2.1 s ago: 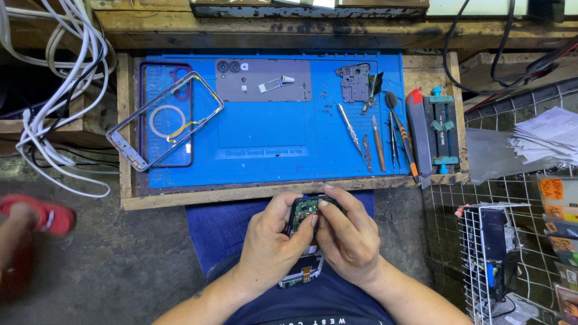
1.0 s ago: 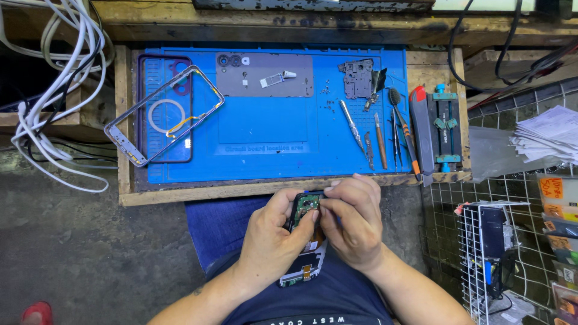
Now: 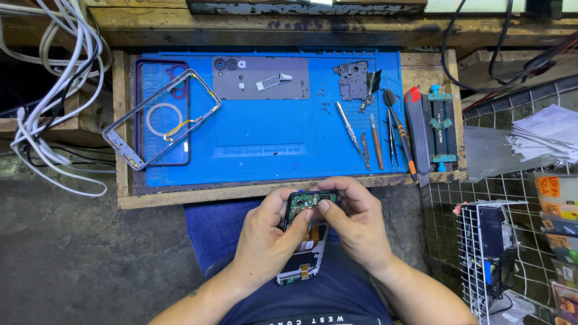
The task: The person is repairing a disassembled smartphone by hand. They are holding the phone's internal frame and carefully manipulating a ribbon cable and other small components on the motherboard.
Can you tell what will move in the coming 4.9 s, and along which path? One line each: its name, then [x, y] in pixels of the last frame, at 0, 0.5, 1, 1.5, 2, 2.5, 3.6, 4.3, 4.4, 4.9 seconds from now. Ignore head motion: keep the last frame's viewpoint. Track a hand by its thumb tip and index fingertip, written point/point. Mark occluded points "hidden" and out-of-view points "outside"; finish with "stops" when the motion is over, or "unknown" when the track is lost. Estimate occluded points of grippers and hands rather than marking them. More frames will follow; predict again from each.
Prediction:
left hand: [310, 211]/[307, 197] [310, 214]/[306, 198] [308, 214]/[305, 199] [308, 215]/[305, 200] [308, 212]/[305, 198] [308, 213]/[305, 199] [306, 197]/[297, 196] [304, 209]/[305, 185] [302, 208]/[302, 184] [297, 208]/[300, 186]
right hand: [323, 204]/[319, 186] [318, 203]/[318, 191] [316, 203]/[318, 192] [317, 202]/[317, 192] [321, 200]/[317, 190] [315, 205]/[314, 191] [308, 204]/[311, 183] [309, 201]/[309, 175] [308, 200]/[308, 176] [315, 195]/[309, 183]

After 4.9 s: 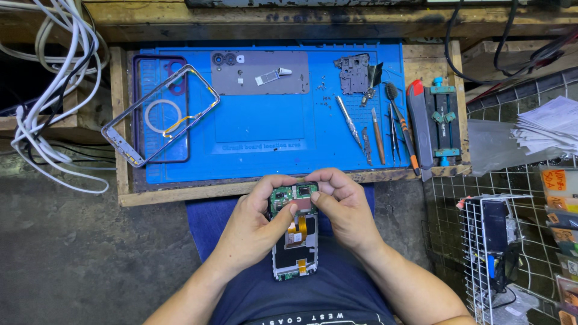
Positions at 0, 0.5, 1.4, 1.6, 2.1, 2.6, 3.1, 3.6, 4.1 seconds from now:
opened smartphone with green motherboard: [294, 230] [294, 230] [296, 230] [295, 231] [298, 232] [299, 233] [298, 233] [299, 233] [285, 219]
left hand: [295, 206]/[298, 184] [294, 205]/[295, 184] [297, 204]/[298, 184] [298, 203]/[299, 183] [296, 206]/[303, 183] [300, 207]/[304, 184] [297, 206]/[301, 184] [297, 207]/[301, 186] [276, 190]/[274, 169]
right hand: [314, 193]/[307, 181] [315, 191]/[308, 180] [320, 187]/[311, 180] [320, 189]/[310, 182] [323, 189]/[314, 184] [322, 191]/[315, 186] [320, 192]/[313, 187] [302, 199]/[304, 185] [317, 198]/[312, 179]

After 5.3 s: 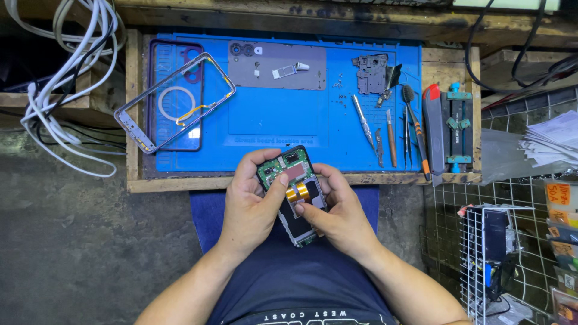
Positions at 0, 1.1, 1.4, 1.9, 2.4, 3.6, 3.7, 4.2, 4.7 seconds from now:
opened smartphone with green motherboard: [294, 198] [302, 206] [299, 213] [300, 217] [301, 218] stops
left hand: [285, 177]/[280, 153] [304, 206]/[293, 160] [297, 214]/[296, 163] [296, 218]/[299, 169] [297, 215]/[300, 170] [301, 214]/[301, 171] [301, 214]/[297, 168] [292, 193]/[299, 174] [292, 193]/[295, 166]
right hand: [299, 208]/[307, 168] [304, 203]/[297, 190] [303, 209]/[295, 199] [311, 209]/[299, 203] [310, 211]/[304, 194] [308, 210]/[309, 189] [309, 210]/[310, 189] [310, 208]/[310, 189] [315, 213]/[329, 170]

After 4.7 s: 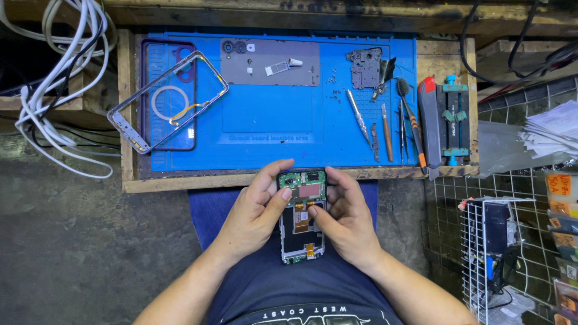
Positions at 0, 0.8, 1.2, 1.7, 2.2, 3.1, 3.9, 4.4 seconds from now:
left hand: [288, 192]/[291, 165] [287, 191]/[293, 171] [290, 190]/[296, 176] [288, 188]/[293, 178] [289, 188]/[294, 177] [285, 193]/[296, 170] [285, 191]/[294, 170] [287, 190]/[298, 172]
right hand: [313, 211]/[325, 168] [310, 209]/[320, 166] [310, 208]/[320, 166] [308, 206]/[311, 170] [299, 212]/[307, 173] [321, 206]/[317, 170] [324, 206]/[314, 182] [322, 208]/[311, 188]

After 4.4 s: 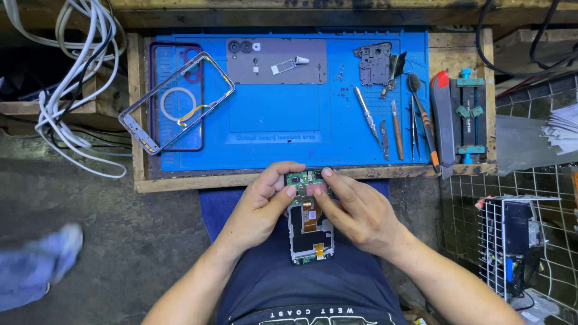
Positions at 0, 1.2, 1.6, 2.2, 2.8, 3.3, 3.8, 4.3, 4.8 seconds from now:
left hand: [294, 188]/[305, 170] [294, 186]/[304, 168] [292, 191]/[303, 169] [294, 191]/[303, 168] [298, 194]/[310, 171] [301, 201]/[313, 172] [295, 198]/[310, 172] stops
right hand: [329, 206]/[317, 186] [327, 201]/[328, 179] [333, 199]/[340, 176] [331, 195]/[335, 185] [322, 193]/[325, 171] [319, 193]/[327, 175] [314, 192]/[325, 174] [313, 194]/[322, 178] [314, 195]/[325, 181]

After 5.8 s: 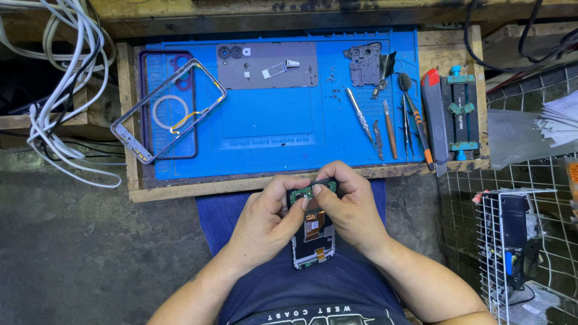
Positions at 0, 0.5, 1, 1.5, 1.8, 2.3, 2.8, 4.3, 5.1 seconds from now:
left hand: [306, 202]/[307, 183] [303, 199]/[306, 180] [298, 197]/[296, 179] [299, 199]/[297, 180] [298, 199]/[297, 179] [300, 199]/[298, 178] [297, 198]/[296, 178] stops
right hand: [316, 187]/[317, 187] [314, 189]/[312, 177] [316, 209]/[317, 168] [307, 215]/[308, 185] [306, 214]/[303, 189] [307, 212]/[303, 193] stops

